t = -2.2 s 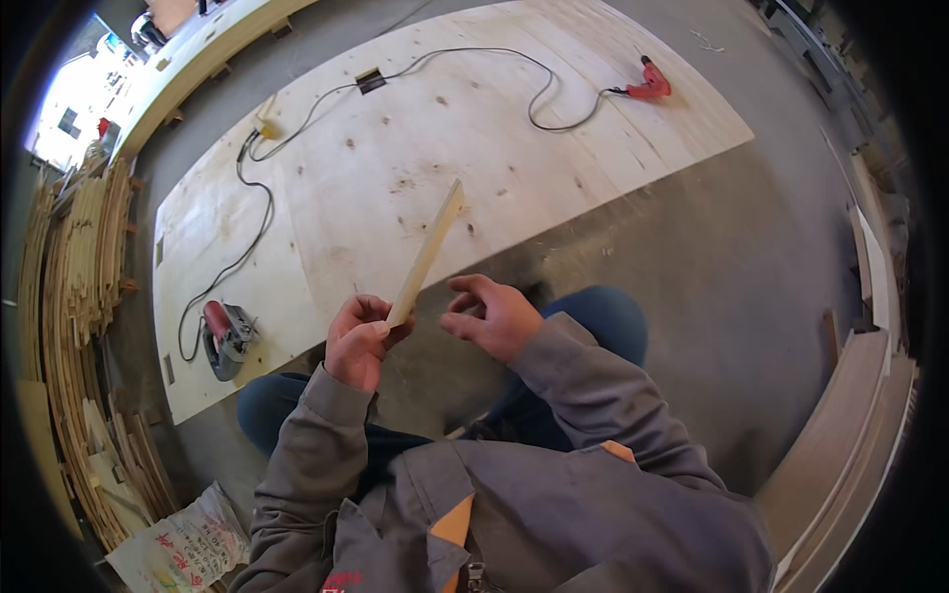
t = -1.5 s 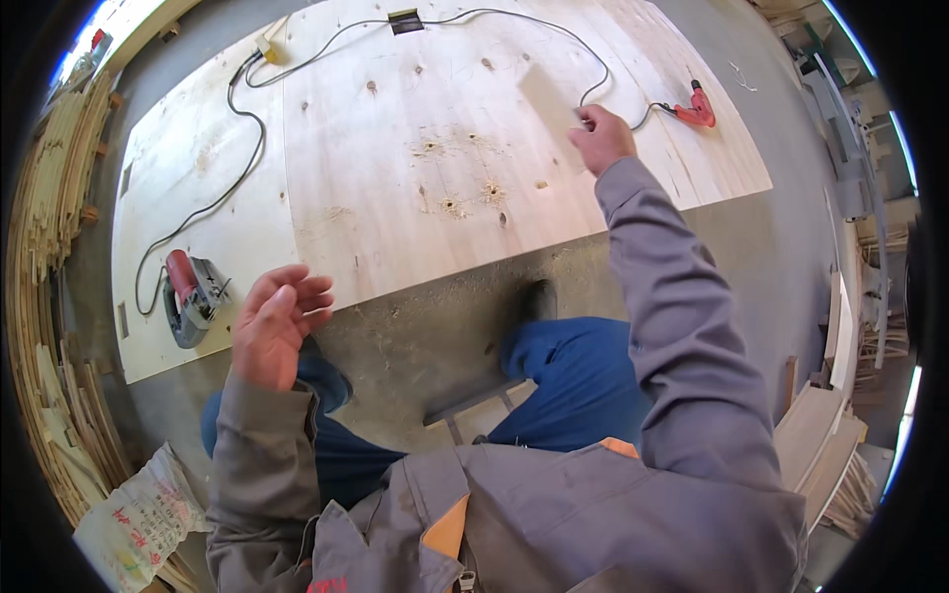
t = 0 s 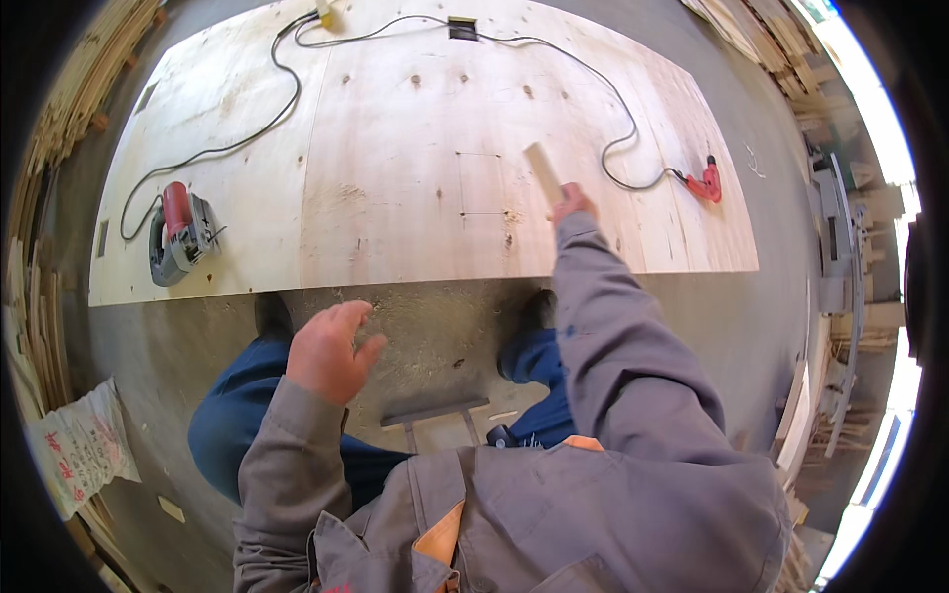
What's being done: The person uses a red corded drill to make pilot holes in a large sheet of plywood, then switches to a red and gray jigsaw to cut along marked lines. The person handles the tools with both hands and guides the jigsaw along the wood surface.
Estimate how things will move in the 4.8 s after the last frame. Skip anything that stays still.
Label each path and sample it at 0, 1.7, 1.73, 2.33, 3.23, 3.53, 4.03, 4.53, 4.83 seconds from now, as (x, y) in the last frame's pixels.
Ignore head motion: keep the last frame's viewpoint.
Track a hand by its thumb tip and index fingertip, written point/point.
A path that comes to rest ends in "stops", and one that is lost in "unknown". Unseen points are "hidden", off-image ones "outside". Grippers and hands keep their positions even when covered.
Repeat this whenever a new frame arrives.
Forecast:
small flat rectangular wood piece: (547, 181) (456, 260) (467, 249) (589, 219) stops
red and gray corded jigsaw: (179, 234) (179, 234) (179, 234) (179, 234) (183, 235) (182, 234) (189, 245) (202, 248) (208, 245)
left hand: (377, 343)/(365, 313) (387, 353)/(377, 319) (388, 353)/(379, 318) (401, 336)/(391, 303) (165, 293)/(153, 266) (166, 293)/(161, 262) (204, 287)/(188, 271) (218, 307)/(203, 279) (218, 301)/(208, 284)
right hand: (559, 200)/(560, 191) (473, 275)/(483, 260) (485, 266)/(495, 251) (635, 222)/(649, 230) (567, 265)/(575, 240) (559, 271)/(567, 246) (547, 271)/(552, 244) (543, 274)/(549, 246) (530, 280)/(535, 249)

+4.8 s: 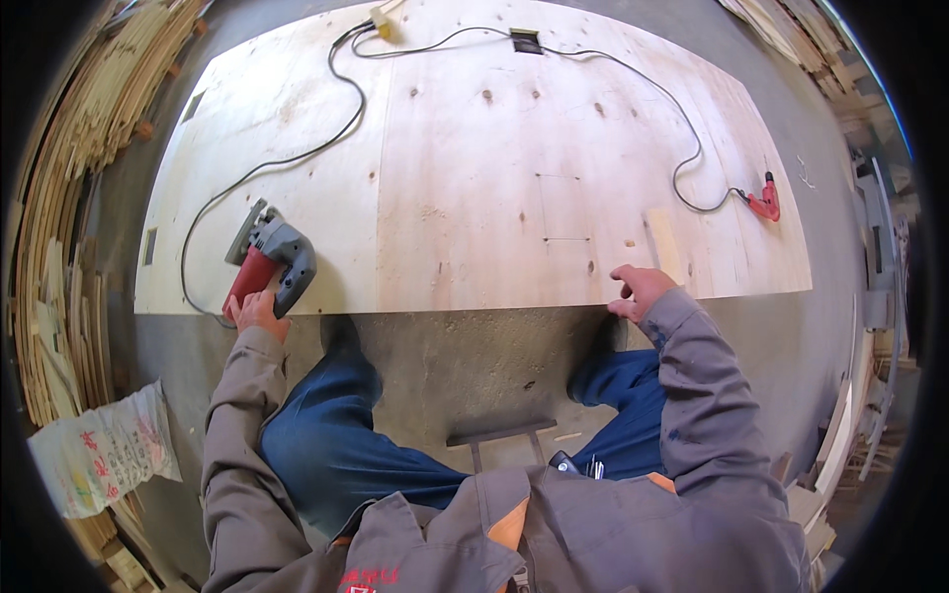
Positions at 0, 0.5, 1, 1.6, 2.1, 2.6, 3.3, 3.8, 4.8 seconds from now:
red and gray corded jigsaw: (271, 259) (272, 243) (609, 337) (678, 364) (700, 347) (661, 278) (633, 265) (610, 265) (585, 247)
left hand: (282, 316)/(271, 299) (271, 270)/(263, 269) (545, 348)/(528, 337) (624, 377)/(608, 364) (671, 405)/(672, 366) (652, 413)/(662, 391) (642, 436)/(639, 429) (634, 430)/(629, 420) (582, 291)/(583, 262)
right hand: (612, 307)/(616, 275) (604, 307)/(607, 272) (549, 385)/(546, 328) (598, 368)/(608, 332) (671, 334)/(669, 315) (702, 269)/(691, 252) (679, 263)/(672, 248) (640, 258)/(639, 250) (636, 242)/(629, 258)

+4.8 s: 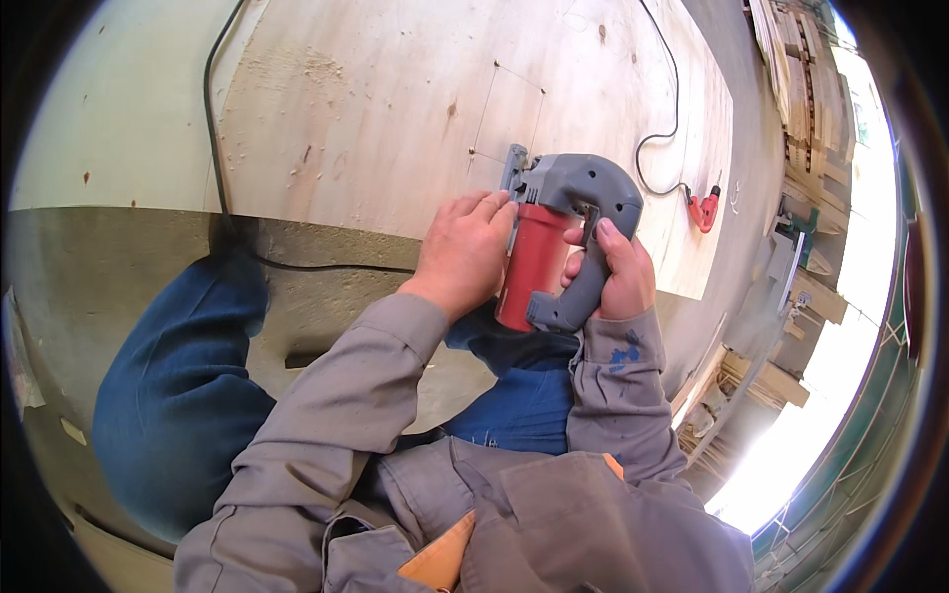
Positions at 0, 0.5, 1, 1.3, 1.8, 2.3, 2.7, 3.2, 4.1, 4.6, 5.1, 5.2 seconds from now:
right hand: (603, 223)/(579, 233) (615, 234)/(588, 235) (640, 228)/(584, 241) (641, 227)/(589, 236) (627, 226)/(586, 235) (627, 227)/(589, 233) (626, 226)/(589, 231) (626, 225)/(590, 230) (627, 222)/(591, 228) stops

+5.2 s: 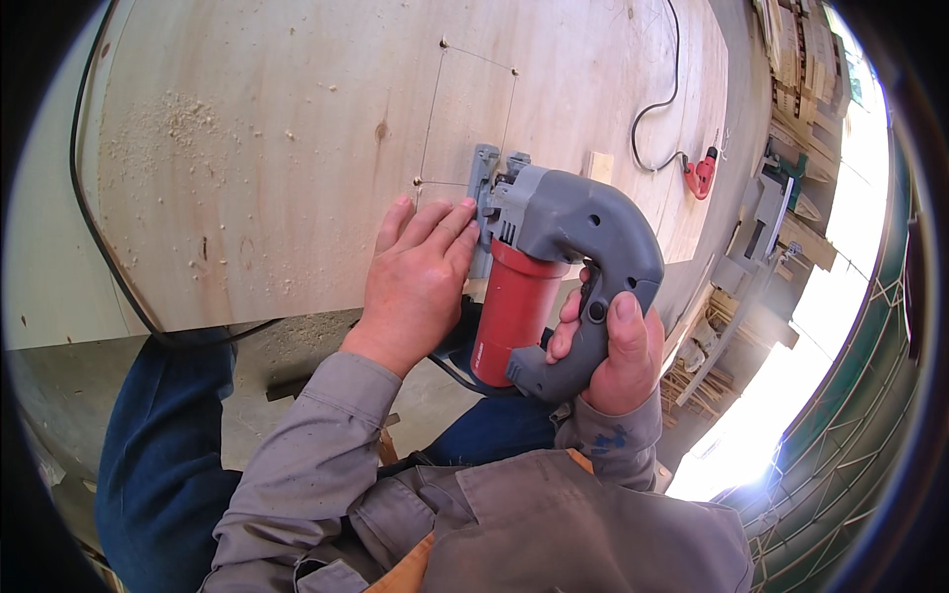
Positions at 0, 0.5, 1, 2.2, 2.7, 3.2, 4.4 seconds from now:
red and gray corded jigsaw: (555, 265) (555, 263) (557, 261) (559, 254) (558, 253) (560, 251) (561, 243)
right hand: (632, 291)/(583, 271) (631, 289)/(584, 268) (630, 288)/(586, 265) (635, 284)/(590, 259) (635, 280)/(591, 256) (637, 281)/(592, 262) (645, 270)/(595, 244)

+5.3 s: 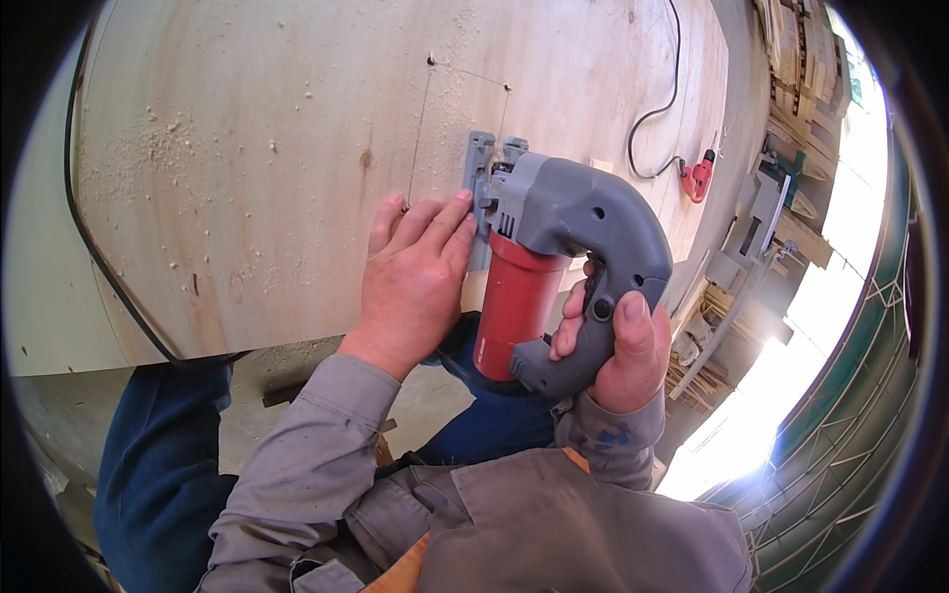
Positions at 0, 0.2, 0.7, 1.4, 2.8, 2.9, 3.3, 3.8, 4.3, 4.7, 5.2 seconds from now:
red and gray corded jigsaw: (556, 256) (556, 254) (558, 253) (559, 248) (563, 239) (563, 238) (564, 235) (566, 231) stops
left hand: (450, 269)/(468, 219) (449, 268)/(469, 218) (450, 266)/(469, 217) (451, 263)/(470, 214) (451, 254)/(472, 205) stops
right hand: (639, 291)/(592, 262) (639, 291)/(593, 262) (644, 288)/(593, 258) (643, 284)/(592, 267) (650, 273)/(595, 262) (651, 270)/(599, 256) (652, 269)/(598, 255) (656, 264)/(600, 253) (659, 260)/(604, 235) (661, 257)/(604, 245) unknown

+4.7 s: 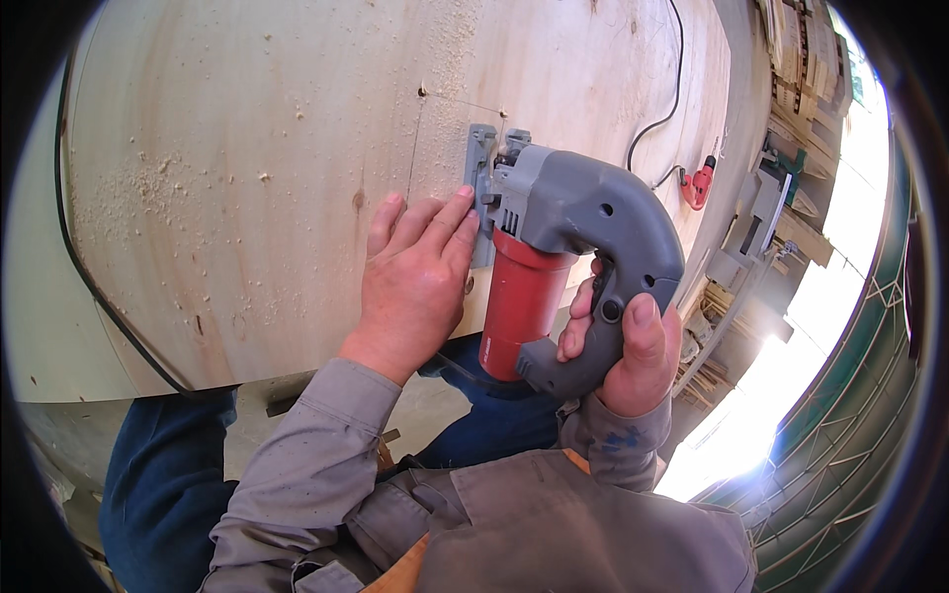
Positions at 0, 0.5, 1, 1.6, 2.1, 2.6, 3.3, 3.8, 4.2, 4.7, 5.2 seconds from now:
red and gray corded jigsaw: (564, 255) (565, 251) (566, 247) (568, 242) (570, 239) (571, 233) (569, 234) (571, 242) (572, 233) (575, 224) (577, 218)

